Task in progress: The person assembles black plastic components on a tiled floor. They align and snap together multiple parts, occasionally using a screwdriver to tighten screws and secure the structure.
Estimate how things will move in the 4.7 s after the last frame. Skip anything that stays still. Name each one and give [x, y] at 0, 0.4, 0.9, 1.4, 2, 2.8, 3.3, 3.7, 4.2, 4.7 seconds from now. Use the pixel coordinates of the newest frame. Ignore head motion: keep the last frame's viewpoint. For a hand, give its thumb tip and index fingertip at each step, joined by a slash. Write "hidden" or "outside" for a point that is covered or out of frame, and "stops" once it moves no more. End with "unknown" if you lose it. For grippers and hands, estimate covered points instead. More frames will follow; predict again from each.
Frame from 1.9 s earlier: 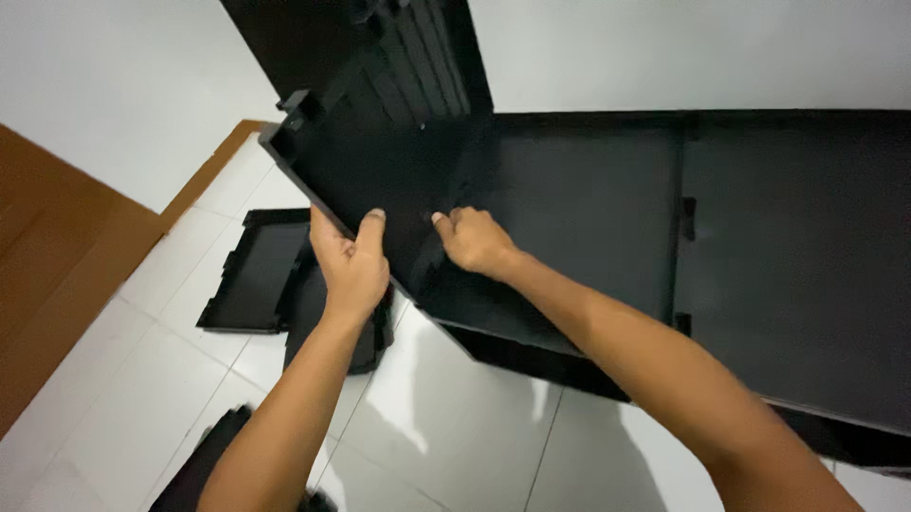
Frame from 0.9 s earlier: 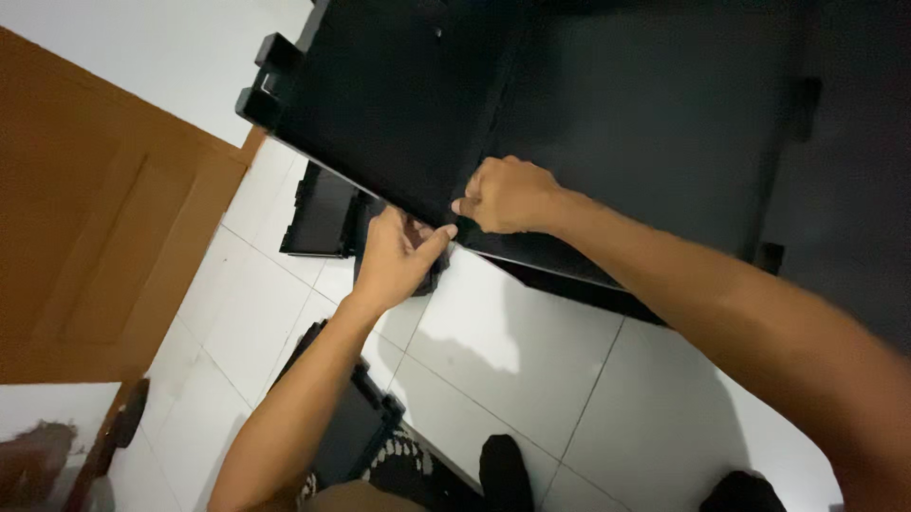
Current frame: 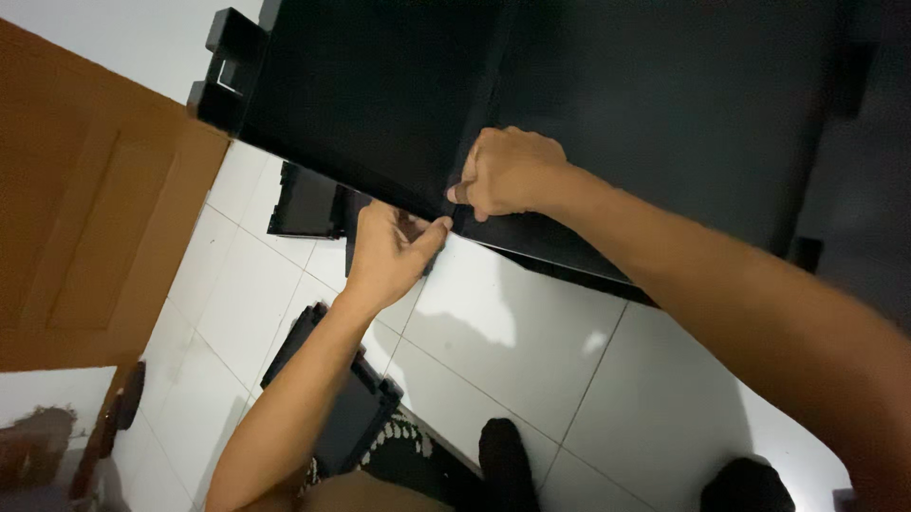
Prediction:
black ribbed plastic side panel: [384, 64] [387, 47] [393, 39] [388, 32] [392, 29] [392, 29] [373, 20] [373, 29] stops
left hand: [446, 221]/[433, 223] [437, 236]/[431, 225] [422, 183]/[410, 151] [456, 287]/[454, 266] [471, 197]/[474, 160] [523, 29]/[512, 12] outside [535, 2]/outside stops
right hand: [455, 197]/[473, 202] [472, 149]/[497, 175] [485, 112]/[509, 133] [463, 183]/[499, 166] [486, 144]/[486, 133] outside outside outside outside outside

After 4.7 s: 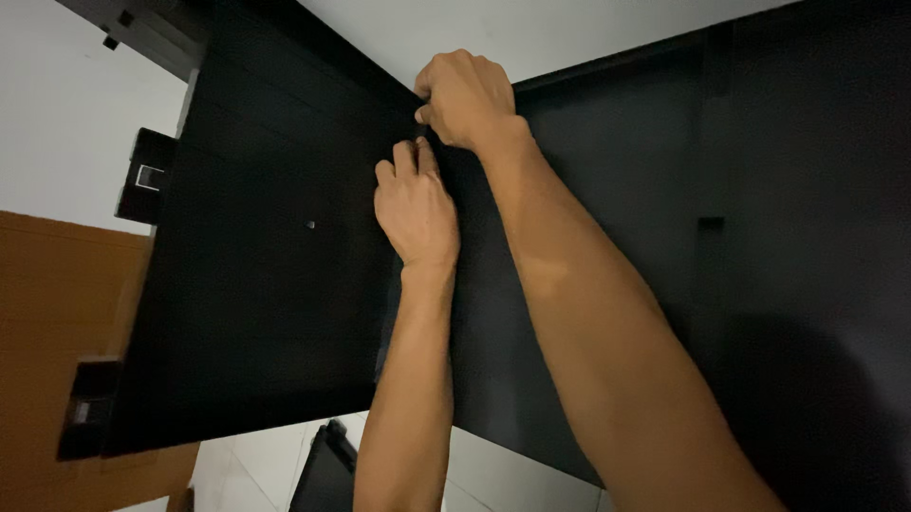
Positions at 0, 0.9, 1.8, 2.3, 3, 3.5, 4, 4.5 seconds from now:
black ribbed plastic side panel: [282, 230] [282, 234] [286, 226] [290, 228] [291, 233] [288, 225] [296, 266] [295, 228]
left hand: [425, 171]/[417, 138] [426, 164]/[420, 132] [408, 238]/[406, 240] [406, 243]/[404, 230] [406, 249]/[402, 233] [395, 308]/[392, 298] [409, 315]/[405, 300] [396, 330]/[393, 325]
right hand: [421, 113]/[434, 113] [421, 108]/[432, 99] [408, 175]/[442, 142] [411, 184]/[447, 168] [410, 182]/[444, 137] [402, 233]/[431, 194] [404, 273]/[432, 228] [401, 268]/[431, 214]

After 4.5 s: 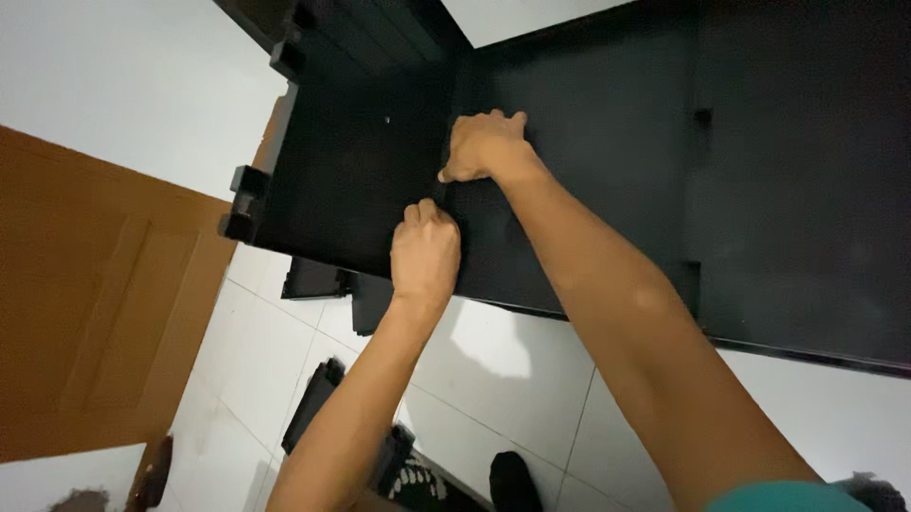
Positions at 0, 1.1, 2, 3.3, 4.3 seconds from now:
black ribbed plastic side panel: [363, 131] [359, 157] [358, 140] [358, 130] [364, 142]
left hand: [439, 226]/[436, 223] [417, 287]/[412, 269] [410, 284]/[410, 277] [419, 279]/[418, 261] [420, 288]/[414, 256]
right hand: [444, 179]/[471, 140] [428, 260]/[461, 225] [430, 263]/[461, 249] [428, 226]/[454, 192] [424, 226]/[427, 190]

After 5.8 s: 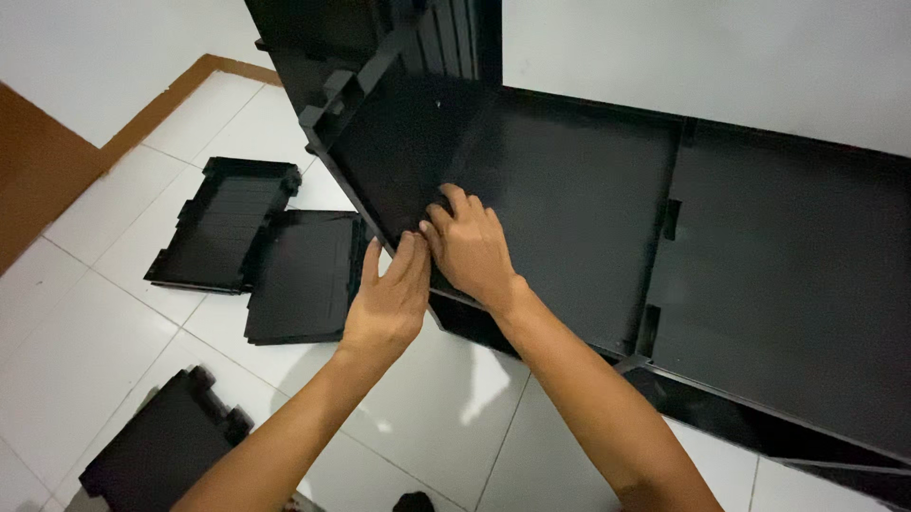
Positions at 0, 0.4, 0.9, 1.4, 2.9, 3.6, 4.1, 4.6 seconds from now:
black ribbed plastic side panel: [410, 117] [419, 90] stops
smooth black plastic panel with tabs: [305, 276] [305, 276] [305, 276] [279, 278] [150, 318] outside outside outside
left hand: [409, 292]/[420, 251] [400, 319]/[407, 288] [335, 344]/[318, 322] [309, 344]/[286, 337] [233, 337]/[188, 322] [202, 204]/[54, 103] [700, 52]/outside [693, 113]/[537, 42]
right hand: [422, 225]/[430, 211] [410, 248]/[412, 245] [358, 339]/[356, 323] [320, 347]/[317, 333] [254, 342]/[241, 330] [297, 159]/[285, 114] [732, 27]/outside [787, 68]/[803, 22]

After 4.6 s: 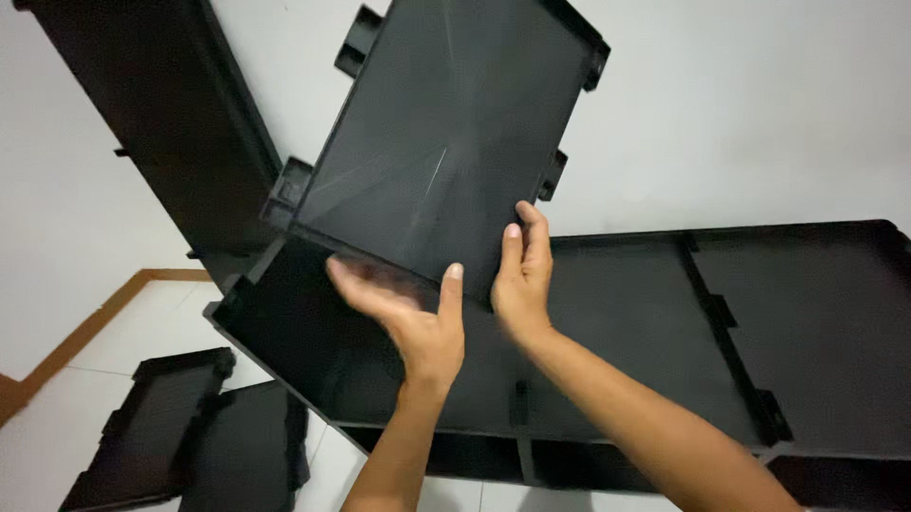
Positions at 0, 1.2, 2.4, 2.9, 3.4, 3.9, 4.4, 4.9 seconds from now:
smooth black plastic panel with tabs: [444, 142] [513, 183] [503, 187] [491, 193] [476, 212] [426, 223] [429, 252] [418, 256]
left hand: [452, 269]/[349, 255] [429, 248]/[383, 218] [479, 283]/[450, 248] [465, 284]/[428, 253] [406, 293]/[374, 277] [401, 309]/[378, 302] [461, 366]/[440, 355] [470, 388]/[445, 382]
right hand: [511, 228]/[514, 203] [598, 200]/[638, 166] [575, 214]/[586, 198] [570, 201]/[579, 197] [608, 182]/[607, 178] [467, 273]/[488, 214] [508, 247]/[536, 231] [491, 268]/[497, 254]

